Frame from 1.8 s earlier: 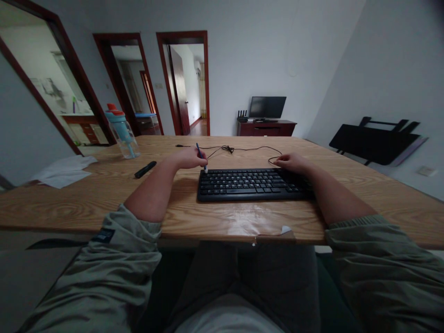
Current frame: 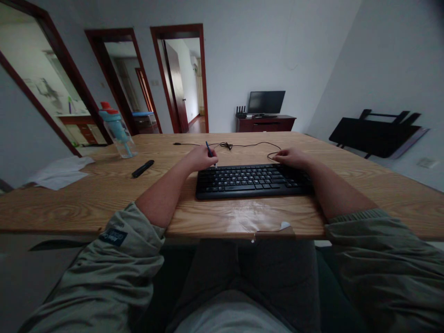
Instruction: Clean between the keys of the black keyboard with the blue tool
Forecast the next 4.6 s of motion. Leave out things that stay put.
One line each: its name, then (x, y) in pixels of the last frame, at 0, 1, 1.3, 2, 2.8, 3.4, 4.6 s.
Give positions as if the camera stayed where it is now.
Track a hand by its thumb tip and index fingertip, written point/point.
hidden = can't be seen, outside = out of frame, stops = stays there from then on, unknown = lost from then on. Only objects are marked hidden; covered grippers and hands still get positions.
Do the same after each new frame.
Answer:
small blue cleaning brush: (211, 154) (218, 157) (219, 157) (224, 155) (228, 154) (233, 154) (244, 152)
left hand: (215, 161)/(215, 163) (221, 163)/(220, 167) (220, 164)/(221, 165) (227, 162)/(226, 165) (232, 160)/(231, 162) (236, 160)/(236, 162) (245, 158)/(251, 151)
right hand: (273, 158)/(275, 161) (272, 158)/(275, 162) (272, 158)/(275, 162) (272, 159)/(275, 162) (272, 159)/(275, 162) (272, 159)/(275, 162) (236, 149)/(235, 149)

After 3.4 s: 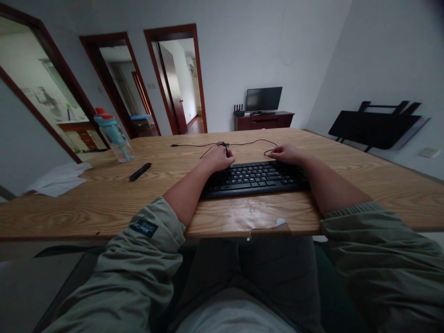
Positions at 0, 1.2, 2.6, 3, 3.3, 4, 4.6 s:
small blue cleaning brush: (228, 154) (237, 151) (246, 151) (254, 149) (255, 151) (259, 148) (257, 152)
left hand: (231, 159)/(231, 162) (239, 157)/(246, 150) (193, 171)/(195, 169) stops
right hand: (267, 156)/(271, 159) (229, 148)/(229, 149) (240, 157)/(243, 161) (248, 155)/(249, 160) (250, 157)/(251, 161) (254, 153)/(254, 157) (251, 156)/(252, 159)

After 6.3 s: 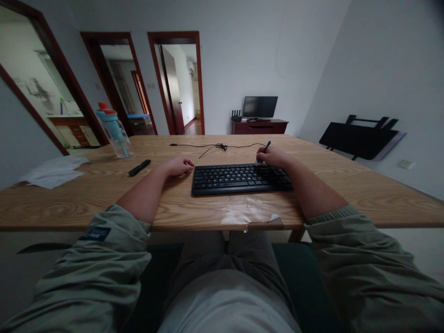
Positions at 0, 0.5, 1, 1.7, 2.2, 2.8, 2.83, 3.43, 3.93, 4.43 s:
small blue cleaning brush: (264, 153) (269, 150) (267, 152) (285, 150) (282, 153) (294, 149) (296, 149) (301, 151) (293, 157) (308, 155)
right hand: (260, 156)/(259, 160) (264, 153)/(264, 158) (264, 156)/(262, 159) (277, 156)/(277, 160) (274, 158)/(274, 160) (285, 153)/(284, 156) (288, 153)/(287, 157) (290, 156)/(291, 162) (285, 162)/(287, 166) (299, 162)/(305, 163)

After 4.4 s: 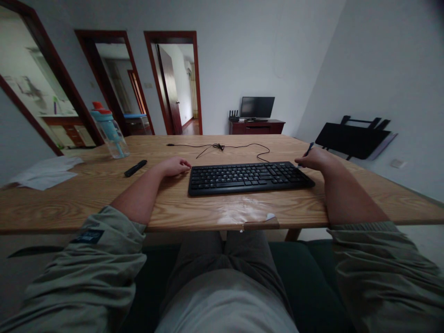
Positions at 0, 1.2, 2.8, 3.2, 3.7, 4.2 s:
small blue cleaning brush: (305, 154) hidden (295, 157) hidden hidden hidden

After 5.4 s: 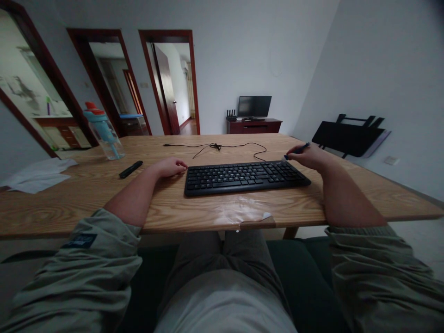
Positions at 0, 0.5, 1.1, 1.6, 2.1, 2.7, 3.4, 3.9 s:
small blue cleaning brush: (298, 151) (299, 157) (302, 161) (295, 159) (284, 155) (281, 151) (284, 155) (282, 150)
right hand: (287, 156)/(287, 157) (290, 162)/(293, 168) (295, 168)/(300, 171) (286, 163)/(285, 167) (278, 157)/(277, 156) (272, 158)/(271, 159) (276, 160)/(278, 163) (274, 155)/(271, 157)

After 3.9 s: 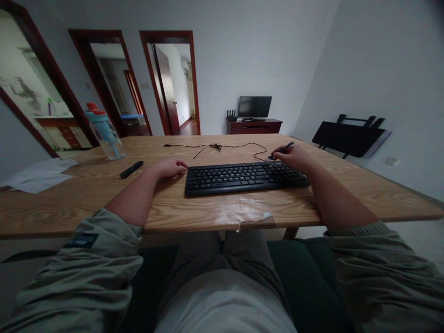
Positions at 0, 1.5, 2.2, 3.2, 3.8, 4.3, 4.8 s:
small blue cleaning brush: (282, 151) (285, 153) (284, 168) (283, 155) (284, 161) (274, 165) (291, 149)
right hand: (273, 155)/(271, 157) (276, 157)/(276, 163) (279, 172)/(284, 176) (278, 162)/(277, 166) (278, 166)/(280, 170) (269, 172)/(269, 176) (282, 157)/(282, 161)

